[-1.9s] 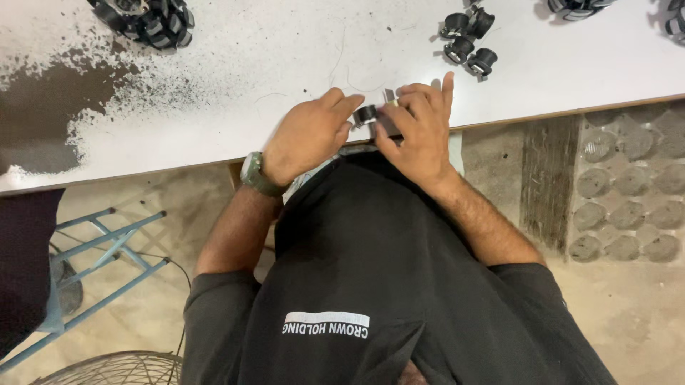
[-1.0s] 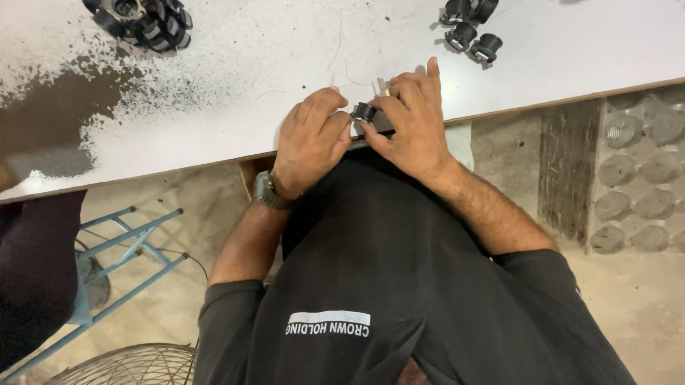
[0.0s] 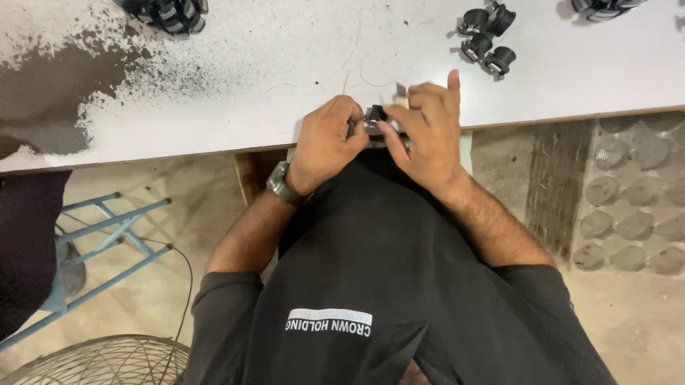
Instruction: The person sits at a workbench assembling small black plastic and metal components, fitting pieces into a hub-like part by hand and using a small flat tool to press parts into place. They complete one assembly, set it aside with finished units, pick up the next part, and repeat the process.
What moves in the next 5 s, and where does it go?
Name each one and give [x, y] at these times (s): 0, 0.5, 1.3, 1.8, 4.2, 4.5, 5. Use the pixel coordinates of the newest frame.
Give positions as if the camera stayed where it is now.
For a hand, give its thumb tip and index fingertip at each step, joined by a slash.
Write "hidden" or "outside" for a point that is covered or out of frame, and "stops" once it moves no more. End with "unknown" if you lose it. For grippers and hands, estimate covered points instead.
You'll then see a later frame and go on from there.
small flat blade with taped handle: [401, 98] [376, 143] [553, 73] [510, 57] outside outside [253, 170]
small black coil bobbin: [376, 117] [368, 113] [397, 58] hidden hidden hidden hidden
bunch of small black coil bobbins: [487, 40] [487, 40] outside outside outside stops
left hand: [360, 122]/[355, 119] [348, 123]/[344, 120] [493, 60]/[497, 8] outside unknown
right hand: [386, 129]/[388, 115] [367, 133]/[365, 126] [541, 79]/[569, 67] [500, 60]/[519, 51] outside outside [258, 170]/[253, 164]

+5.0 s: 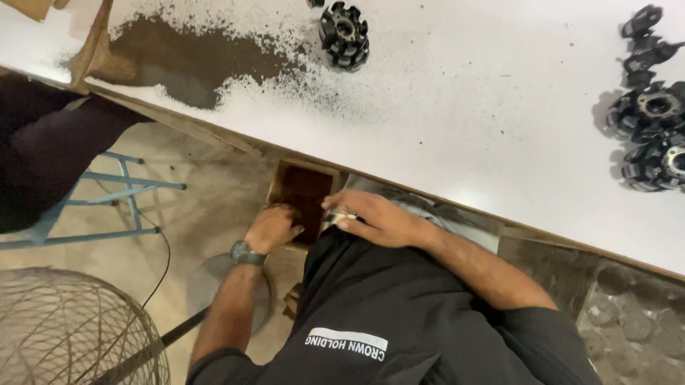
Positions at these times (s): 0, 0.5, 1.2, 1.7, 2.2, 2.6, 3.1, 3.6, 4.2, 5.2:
small flat blade with taped handle: [338, 217] [502, 170] [508, 169] [500, 177] [500, 196] [476, 194] stops
black stator with metal hub: [344, 32] [348, 39] [409, 102] [385, 120] [457, 179] [451, 179] stops
left hand: [311, 219]/[311, 195] outside [412, 138]/[437, 72] [399, 155]/[416, 87] [467, 198]/[485, 154] [454, 181]/[456, 170] [459, 185]/[460, 176] [453, 181]/[453, 175] [453, 181]/[452, 175] [454, 170]/[460, 159]
right hand: [345, 220]/[341, 210] [502, 175]/[498, 173] [506, 172]/[503, 172] [497, 182]/[511, 182] [494, 200]/[511, 194] [469, 194]/[481, 185] [470, 192]/[479, 183] [469, 193]/[478, 186] [468, 190]/[475, 183] [472, 186]/[481, 181]

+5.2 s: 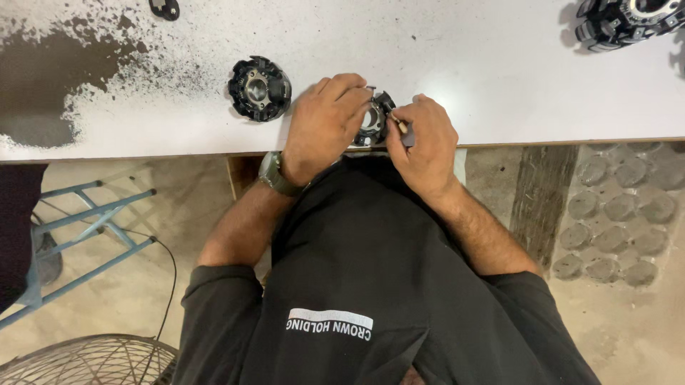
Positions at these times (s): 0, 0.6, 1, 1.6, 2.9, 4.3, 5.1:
small flat blade with taped handle: [400, 125] [402, 123] [401, 124] [393, 132] [426, 115] [394, 130] [402, 131]
black stator with metal hub: [368, 118] [368, 117] [368, 118] [374, 121] [472, 34] stops
black stator with metal hub: [258, 89] [258, 89] [258, 89] [258, 89] [351, 113] [366, 118] [370, 120]
left hand: [365, 108]/[368, 92] [362, 106]/[361, 96] [358, 116]/[362, 102] [361, 113]/[362, 103] [374, 134]/[343, 73] [367, 119]/[360, 115] [365, 120]/[355, 108]
right hand: [392, 121]/[398, 114] [392, 118]/[398, 111] [392, 121]/[395, 113] [384, 126]/[386, 120] [428, 119]/[439, 107] [387, 129]/[388, 119] [395, 127]/[397, 120]

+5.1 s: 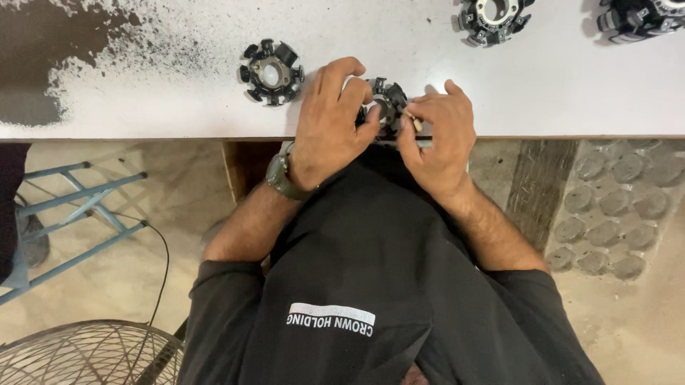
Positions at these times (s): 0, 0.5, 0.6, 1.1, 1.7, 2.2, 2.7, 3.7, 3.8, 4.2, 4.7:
small flat blade with taped handle: [413, 121] [415, 116] [414, 116] [410, 121] [409, 123] [407, 126] [406, 142] [406, 141] [404, 139] [410, 121] [419, 94]
black stator with metal hub: [379, 108] [380, 110] [378, 110] [378, 112] [377, 114] [379, 115] [384, 121] [386, 121] [385, 119] [387, 115] [434, 51]
black stator with metal hub: [271, 73] [271, 73] [271, 73] [271, 73] [271, 73] [271, 73] [271, 73] [271, 73] [271, 73] [271, 73] [318, 103]
left hand: [374, 108]/[365, 95] [374, 100]/[374, 88] [372, 99]/[373, 88] [370, 106]/[374, 95] [372, 118]/[373, 106] [370, 117]/[372, 104] [376, 109]/[376, 100] [364, 120]/[367, 109] [365, 120]/[368, 109] [362, 118]/[360, 103] [321, 131]/[323, 51]
right hand: [406, 116]/[410, 109] [403, 110]/[409, 102] [403, 110]/[409, 103] [400, 116]/[406, 106] [398, 117]/[404, 108] [398, 121]/[404, 112] [395, 133]/[401, 129] [395, 132]/[399, 125] [394, 130]/[398, 124] [395, 121]/[397, 116] [415, 93]/[421, 84]

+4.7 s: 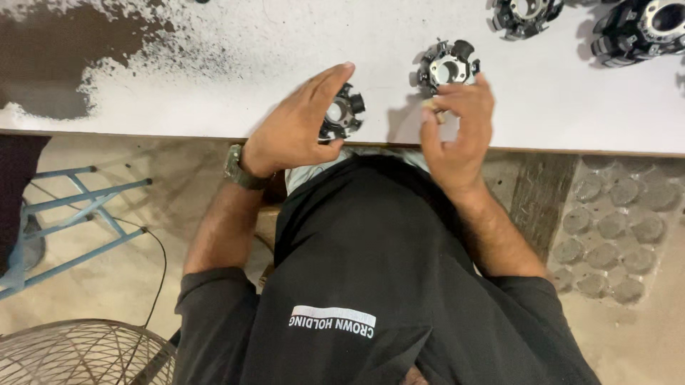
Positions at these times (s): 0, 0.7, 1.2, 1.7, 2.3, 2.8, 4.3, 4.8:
small flat blade with taped handle: [433, 108] [404, 123] [399, 134] [396, 134] [396, 142] [405, 129] [401, 143] [399, 142]
black stator with metal hub: [336, 112] [367, 119] [371, 119] [370, 119] [371, 120] [371, 119] [375, 125] [379, 125]
left hand: [337, 139]/[346, 65] [337, 144]/[333, 125] [371, 124]/[367, 113] [376, 122]/[371, 115] [370, 121]/[365, 122] [370, 117]/[364, 103] [360, 119]/[361, 109] [360, 124]/[362, 111]
right hand: [429, 107]/[436, 99] [394, 119]/[398, 112] [392, 131]/[394, 121] [391, 130]/[394, 124] [389, 131]/[387, 125] [397, 124]/[401, 116] [391, 127]/[391, 123] [388, 128]/[389, 125]

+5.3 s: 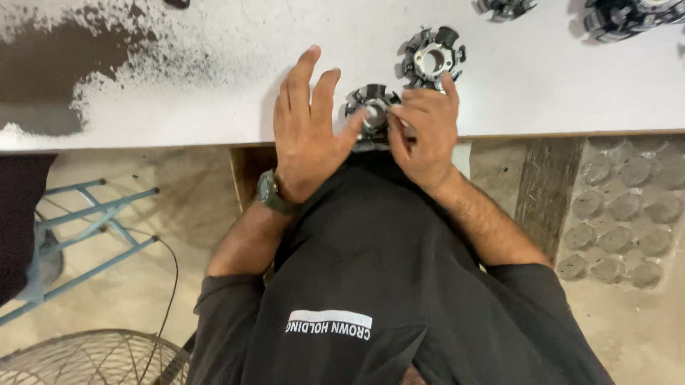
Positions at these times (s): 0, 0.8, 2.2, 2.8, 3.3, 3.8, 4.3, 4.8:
small flat blade with taped handle: [455, 119] [564, 94] [463, 51] [451, 107] [396, 94] [413, 102] [399, 147] [400, 153]
black stator with metal hub: [372, 113] outside outside outside outside outside hidden hidden
small black coil bobbin: hidden hidden hidden [319, 86] [378, 120] [385, 118] stops
left hand: [361, 114]/[343, 78] [527, 18]/outside unknown
right hand: [398, 114]/[400, 108] [558, 101]/[581, 94] [461, 61]/[478, 45] [450, 119]/[458, 111] [380, 134]/[386, 104] [387, 134]/[397, 111] [394, 141]/[396, 133] [392, 142]/[393, 136]

